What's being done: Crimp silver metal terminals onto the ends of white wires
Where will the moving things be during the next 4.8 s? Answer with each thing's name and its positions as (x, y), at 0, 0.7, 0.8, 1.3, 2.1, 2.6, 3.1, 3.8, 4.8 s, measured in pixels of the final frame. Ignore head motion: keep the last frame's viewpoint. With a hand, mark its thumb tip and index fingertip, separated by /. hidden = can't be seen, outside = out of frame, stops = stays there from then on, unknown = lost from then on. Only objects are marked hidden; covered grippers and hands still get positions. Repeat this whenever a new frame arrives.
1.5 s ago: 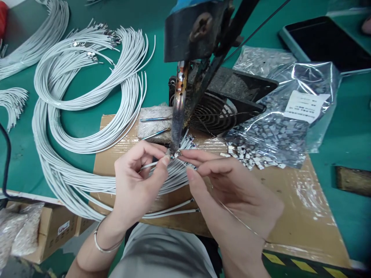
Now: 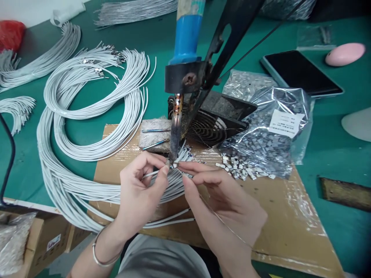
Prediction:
thin silver solder wire: (221, 220) (221, 220) (221, 220) (221, 221) (221, 220) (222, 220) (220, 220) (219, 221) (351, 241)
white wire: (151, 174) (150, 174) (150, 174) (150, 174) (150, 174) (150, 174) (150, 175) (150, 174) (165, 243)
small silver metal terminal: (174, 165) (174, 165) (174, 165) (174, 166) (175, 166) (175, 166) (175, 166) (174, 166) (196, 253)
left hand: (168, 167)/(168, 172) (168, 166)/(166, 172) (169, 166)/(167, 172) (168, 165)/(166, 171) (169, 167)/(168, 173) (168, 167)/(168, 173) (168, 166)/(168, 173) (167, 167)/(167, 173) (175, 243)/(182, 255)
right hand: (183, 180)/(188, 185) (183, 180)/(188, 185) (183, 180)/(188, 185) (183, 181)/(188, 186) (183, 180)/(188, 186) (182, 179)/(186, 184) (182, 180)/(185, 183) (183, 179)/(183, 184) outside/(285, 204)

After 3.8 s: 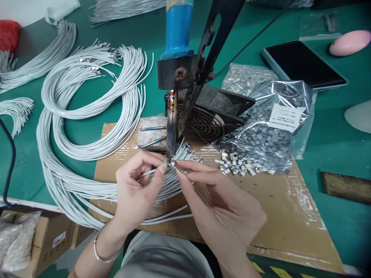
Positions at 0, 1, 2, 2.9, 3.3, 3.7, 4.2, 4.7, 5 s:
thin silver solder wire: (216, 217) (351, 234) (282, 234) (281, 228) (292, 231) (250, 248) (222, 238) (233, 253) (231, 259)
white wire: (148, 172) (164, 239) hidden hidden hidden hidden hidden hidden hidden
white wire: hidden (176, 209) (100, 206) (111, 221) (107, 224) (107, 224) (114, 219) (109, 223) (108, 224)
small silver metal terminal: (172, 164) (195, 248) hidden hidden hidden hidden hidden hidden hidden
small silver metal terminal: hidden hidden hidden hidden (228, 179) (194, 199) (191, 222) (188, 219) (184, 221)
left hand: (165, 164)/(165, 171) (175, 239)/(181, 250) (135, 203)/(140, 203) (187, 212)/(186, 215) (177, 206)/(179, 196) (178, 210)/(171, 214) (182, 222)/(182, 229) (173, 218)/(178, 225) (173, 218)/(176, 227)
right hand: (181, 176)/(181, 181) outside/(284, 199) (225, 184)/(223, 180) (220, 181)/(221, 184) (232, 181)/(227, 180) (198, 199)/(193, 201) (197, 209)/(209, 242) (191, 222)/(182, 219) (186, 223)/(180, 226)

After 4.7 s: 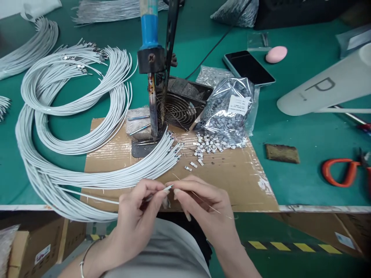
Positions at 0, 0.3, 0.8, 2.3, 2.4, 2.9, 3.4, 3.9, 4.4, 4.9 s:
thin silver solder wire: (204, 201) (202, 203) (203, 199) (208, 200) (209, 200) (195, 184) (214, 204) (222, 203) (229, 202) (209, 195)
white wire: (103, 200) (102, 201) (103, 199) (103, 199) (103, 199) (104, 195) (102, 196) (105, 193) (99, 195) (101, 193)
small silver metal terminal: (172, 188) (169, 189) (173, 194) (171, 190) (171, 190) (164, 185) (168, 188) (179, 177) (186, 168) (170, 179)
left hand: (160, 191)/(165, 195) (161, 191)/(164, 197) (166, 194)/(163, 200) (163, 191)/(164, 202) (163, 191)/(165, 201) (161, 183)/(159, 195) (162, 184)/(160, 192) (166, 185)/(160, 190) (160, 178)/(157, 184) (163, 179)/(157, 183)
right hand: (174, 188)/(167, 186) (170, 189)/(165, 189) (173, 192)/(168, 197) (172, 192)/(170, 201) (173, 192)/(171, 202) (166, 190)/(161, 191) (176, 176)/(174, 195) (185, 174)/(184, 190) (188, 167)/(188, 171) (174, 180)/(170, 181)

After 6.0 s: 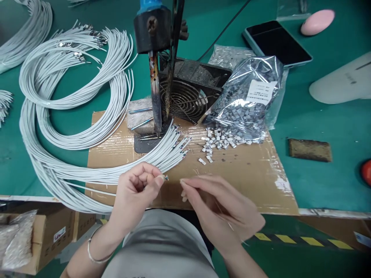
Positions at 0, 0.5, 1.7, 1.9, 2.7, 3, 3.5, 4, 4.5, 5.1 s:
thin silver solder wire: (223, 216) (219, 214) (215, 194) (213, 194) (217, 196) (213, 191) (212, 185) (208, 175) stops
white wire: (101, 192) (102, 193) (104, 189) (105, 189) (105, 187) (102, 186) (98, 182) (96, 180) stops
small silver metal terminal: (181, 181) (175, 182) (173, 179) (172, 179) (172, 165) (167, 156) (163, 147) (162, 139) stops
left hand: (166, 174)/(161, 182) (169, 178)/(163, 183) (168, 181)/(165, 184) (166, 179)/(164, 183) (166, 169)/(163, 171) (162, 158)/(159, 162) (160, 150)/(155, 154) (158, 144)/(154, 146) (159, 141)/(154, 143) (159, 141)/(153, 142)
right hand: (182, 183)/(176, 183) (181, 182)/(176, 184) (175, 175)/(172, 176) (176, 175)/(172, 175) (199, 167)/(190, 155) (187, 165)/(190, 174) (178, 160)/(182, 168) (174, 152)/(178, 160) (175, 149)/(178, 158) (174, 149)/(177, 156)

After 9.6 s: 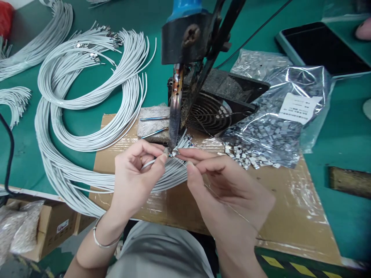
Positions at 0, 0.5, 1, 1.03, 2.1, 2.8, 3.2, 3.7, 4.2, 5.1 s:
thin silver solder wire: (228, 205) (228, 206) (227, 205) (228, 205) (224, 207) (228, 215) (224, 212) (223, 212) (223, 212) (308, 234)
white wire: (102, 191) (102, 191) (102, 192) (102, 192) (103, 194) (108, 204) (109, 204) (110, 204) (110, 205) hidden
small silver metal terminal: (174, 153) (174, 153) (174, 154) (174, 154) (174, 156) (182, 183) (181, 186) (181, 187) (181, 187) hidden
left hand: (169, 155)/(164, 158) (168, 153)/(165, 158) (169, 154)/(166, 158) (169, 154)/(166, 158) (170, 159)/(166, 163) (172, 187)/(171, 193) (171, 193)/(171, 198) (172, 194)/(173, 198) (171, 194)/(173, 198) (145, 191)/(154, 192)
right hand: (185, 166)/(190, 176) (185, 166)/(189, 177) (185, 166)/(188, 174) (185, 166)/(188, 174) (183, 168)/(186, 175) (188, 177)/(188, 193) (186, 177)/(189, 196) (186, 176)/(187, 194) (185, 178)/(187, 196) (244, 181)/(236, 183)

